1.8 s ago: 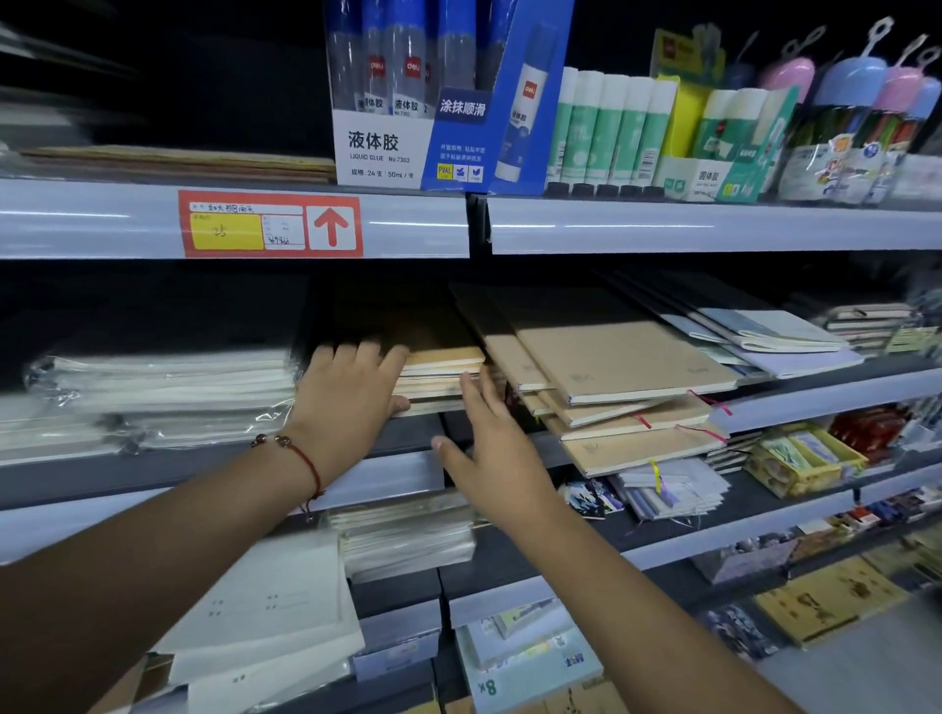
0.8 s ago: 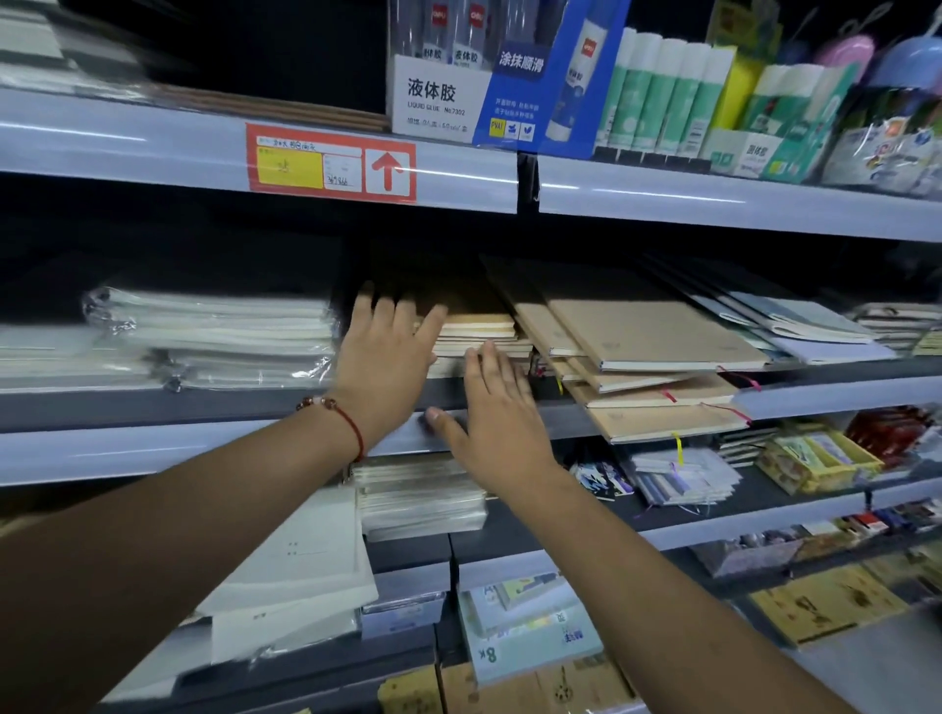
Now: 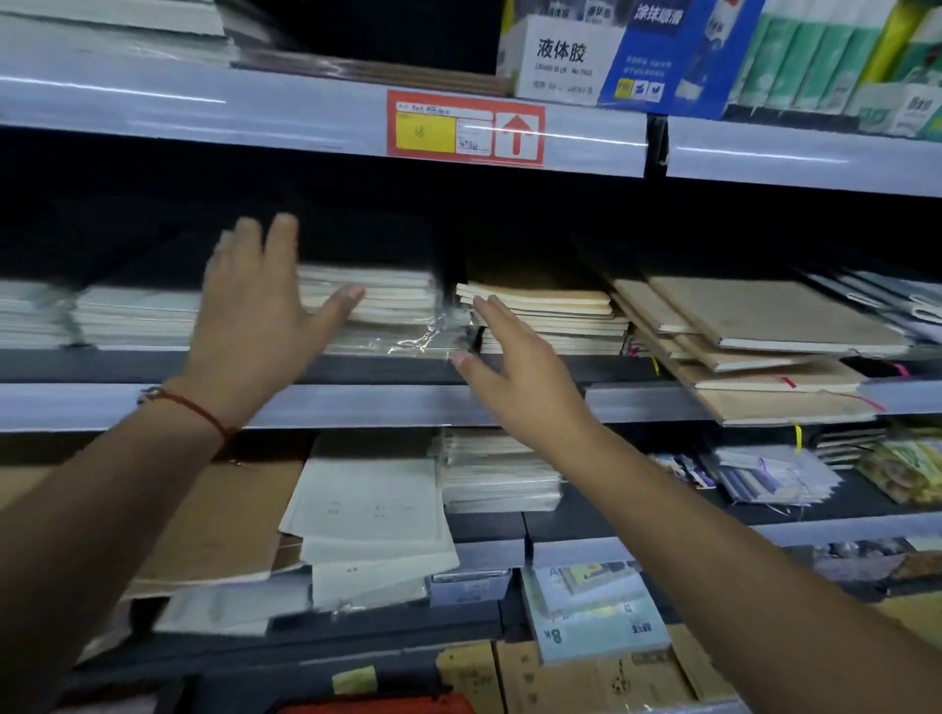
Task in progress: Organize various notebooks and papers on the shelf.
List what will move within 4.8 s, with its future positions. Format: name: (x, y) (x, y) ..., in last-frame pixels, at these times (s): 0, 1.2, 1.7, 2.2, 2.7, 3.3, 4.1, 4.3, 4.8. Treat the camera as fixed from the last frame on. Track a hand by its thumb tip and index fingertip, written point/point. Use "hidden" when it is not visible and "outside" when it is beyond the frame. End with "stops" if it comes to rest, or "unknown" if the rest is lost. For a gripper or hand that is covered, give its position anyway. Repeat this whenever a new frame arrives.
plastic-wrapped stack of notebooks: (371, 302) (357, 293) (369, 296) (380, 297) (381, 300) (352, 305) stops
left hand: (355, 282)/(288, 228) (304, 254)/(276, 277) (324, 279)/(278, 276) (322, 241)/(295, 299) (347, 286)/(287, 316) (648, 375)/(648, 286) (752, 369)/(700, 286) (753, 353)/(691, 282) (741, 329)/(657, 271)
right hand: (457, 352)/(476, 293) (434, 325)/(458, 285) (439, 304)/(462, 292) (437, 281)/(449, 273) (437, 282)/(457, 270) (753, 366)/(761, 296) (839, 346)/(801, 306) (842, 353)/(808, 309) (808, 341)/(774, 300)

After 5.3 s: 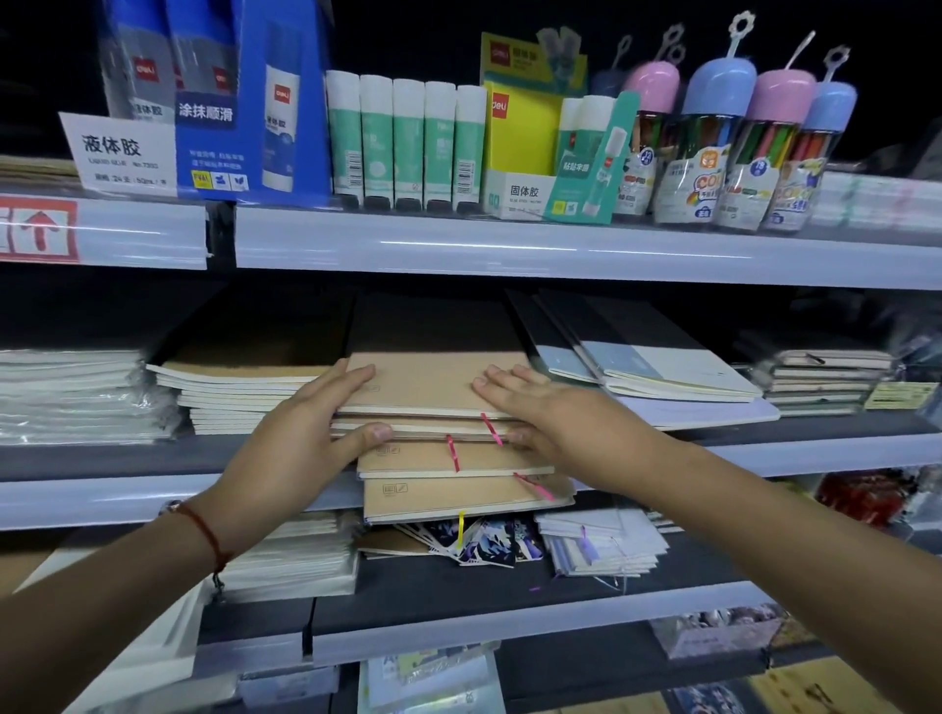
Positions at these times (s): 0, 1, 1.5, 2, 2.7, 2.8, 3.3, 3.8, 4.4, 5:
stack of kraft notebooks with ribbons: (439, 412) (441, 408) (449, 394) (430, 378) (446, 372) (449, 376) (447, 377) (435, 368) (414, 378) (414, 378)
left hand: (388, 428)/(371, 358) (436, 462)/(397, 350) (445, 510)/(438, 372) (412, 450)/(388, 327) (429, 406)/(420, 327) (433, 409)/(428, 329) (437, 401)/(422, 332) (432, 438)/(436, 385) (513, 414)/(522, 336) (644, 424)/(618, 342)
right hand: (510, 426)/(473, 373) (471, 473)/(472, 372) (500, 503)/(485, 454) (458, 428)/(462, 334) (441, 468)/(470, 395) (444, 471)/(477, 400) (454, 453)/(497, 390) (413, 415)/(480, 378) (584, 427)/(577, 364) (682, 455)/(699, 374)

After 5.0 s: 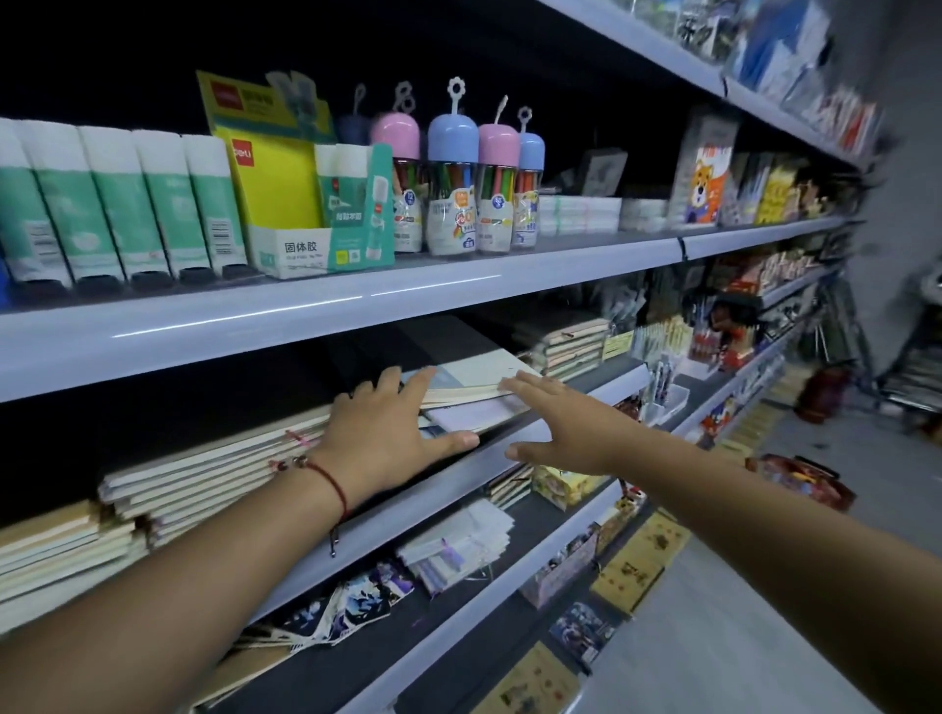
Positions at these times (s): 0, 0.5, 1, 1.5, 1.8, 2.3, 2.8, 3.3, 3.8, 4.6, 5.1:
stack of pastel blue and white notebooks: (464, 386) (480, 389) (469, 387) (459, 389) (454, 393) (448, 389) (438, 390) (417, 389) (436, 387) stops
left hand: (474, 437)/(431, 366) (488, 430)/(436, 373) (452, 420)/(431, 370) (466, 428)/(350, 411) (470, 430)/(391, 415) (452, 430)/(386, 404) (440, 435)/(347, 377) (410, 418)/(339, 385) (414, 412)/(371, 377) (424, 398)/(344, 383) (413, 390)/(351, 383)
right hand: (508, 450)/(501, 376) (520, 420)/(500, 363) (505, 407)/(485, 359) (498, 372)/(492, 337) (500, 364)/(489, 342) (485, 387)/(472, 361) (480, 417)/(463, 373) (456, 408)/(457, 372) (470, 367)/(477, 381) (465, 395)/(466, 384) (460, 382)/(458, 371)

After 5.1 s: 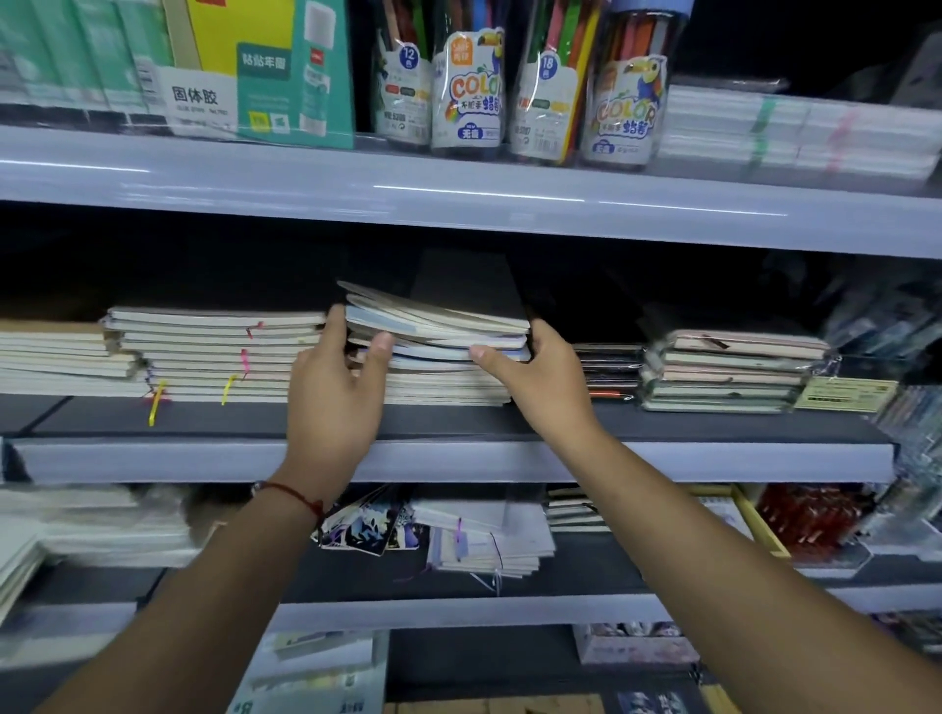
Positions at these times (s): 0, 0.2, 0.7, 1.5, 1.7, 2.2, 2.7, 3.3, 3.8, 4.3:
stack of pastel blue and white notebooks: (437, 339) (437, 336) (436, 340) (439, 344) (438, 346) (438, 346) (435, 345) (450, 347) (462, 346) (465, 346)
left hand: (388, 329)/(342, 301) (381, 314)/(345, 306) (390, 340)/(326, 295) (400, 337)/(351, 305) (391, 325)/(343, 282) (369, 314)/(340, 289) (373, 337)/(335, 321) (405, 365)/(381, 303) (420, 372)/(418, 297) (421, 375)/(430, 305)
right hand: (476, 345)/(494, 333) (483, 321)/(495, 344) (512, 328)/(541, 315) (480, 347)/(498, 343) (486, 338)/(499, 335) (495, 323)/(505, 349) (497, 348)/(500, 341) (461, 355)/(501, 342) (490, 340)/(507, 353) (490, 357)/(497, 341)

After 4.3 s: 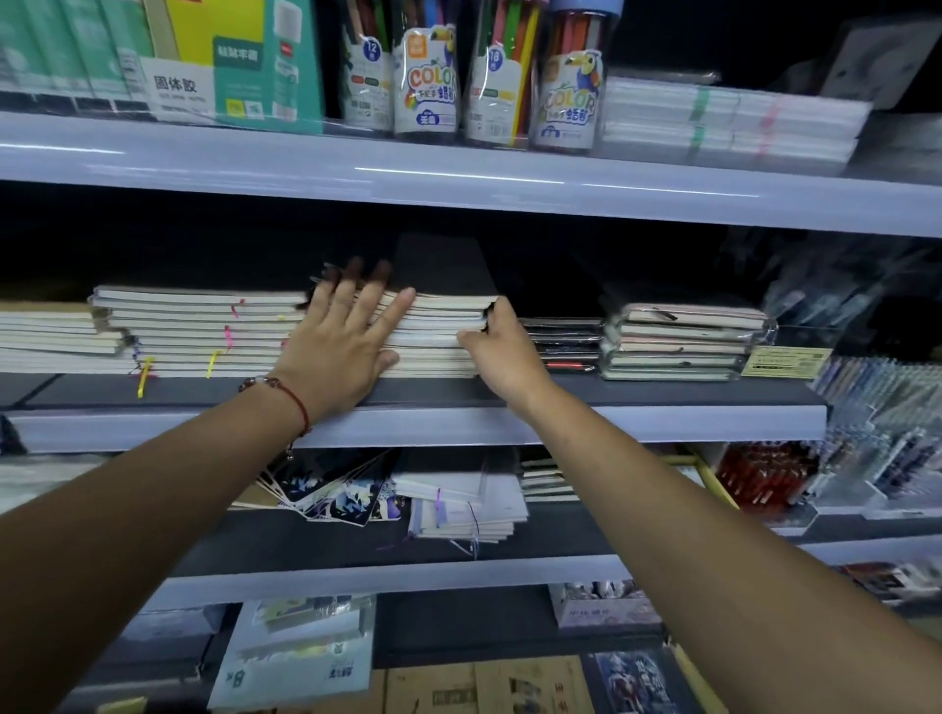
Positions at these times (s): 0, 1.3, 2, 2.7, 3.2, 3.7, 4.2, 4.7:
stack of pastel blue and white notebooks: (437, 324) hidden (407, 338) stops
stack of small lavender notebooks: (462, 499) (453, 520) (452, 517) (460, 508) (457, 495) (451, 494) (456, 495) (461, 503)
left hand: (396, 351)/(402, 284) (448, 539)/(440, 474) (445, 539)/(436, 475) (450, 534)/(443, 477) (450, 515)/(440, 469) (445, 487)/(409, 473) (441, 479)/(431, 487) (443, 506)/(447, 469)
right hand: (459, 332)/(466, 318) (464, 539)/(464, 486) (463, 535)/(466, 485) (479, 527)/(489, 474) (481, 511)/(483, 474) (486, 492)/(490, 458) (482, 500)/(489, 470) (488, 498)/(488, 478)

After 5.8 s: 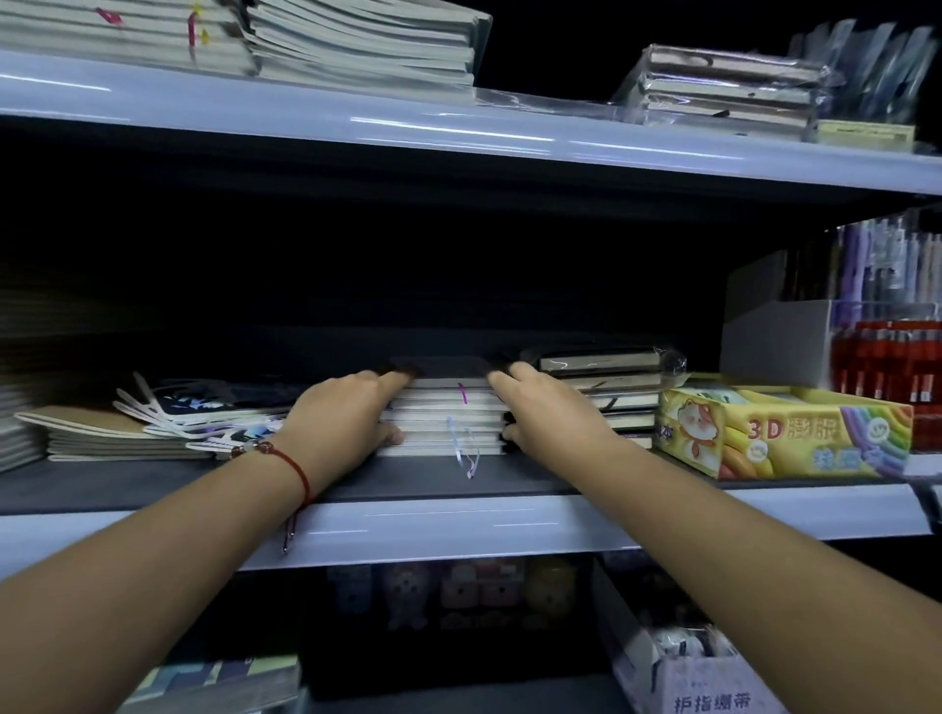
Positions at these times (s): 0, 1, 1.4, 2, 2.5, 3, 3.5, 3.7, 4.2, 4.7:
stack of small lavender notebooks: (446, 412) (450, 409) (414, 406) stops
stack of small dark patterned notebooks: (213, 412) (213, 412) (213, 412) (222, 421) (210, 416) (229, 419) (263, 426) (270, 426) (288, 420) (289, 423)
left hand: (407, 427)/(417, 360) (434, 396)/(395, 389) (361, 428)/(352, 346) (174, 444)/(185, 393) (185, 428)/(190, 386) (211, 449)/(193, 394) (251, 451)/(237, 367) (247, 448)/(223, 368) (261, 452)/(236, 374) (265, 428)/(250, 424)
right hand: (506, 422)/(494, 379) (463, 419)/(484, 407) (420, 429)/(431, 362) (272, 458)/(277, 448) (278, 420)/(288, 434) (283, 433)/(314, 392) (304, 446)/(307, 415) (340, 448)/(317, 422) (342, 454)/(324, 413) (342, 442)/(336, 414)

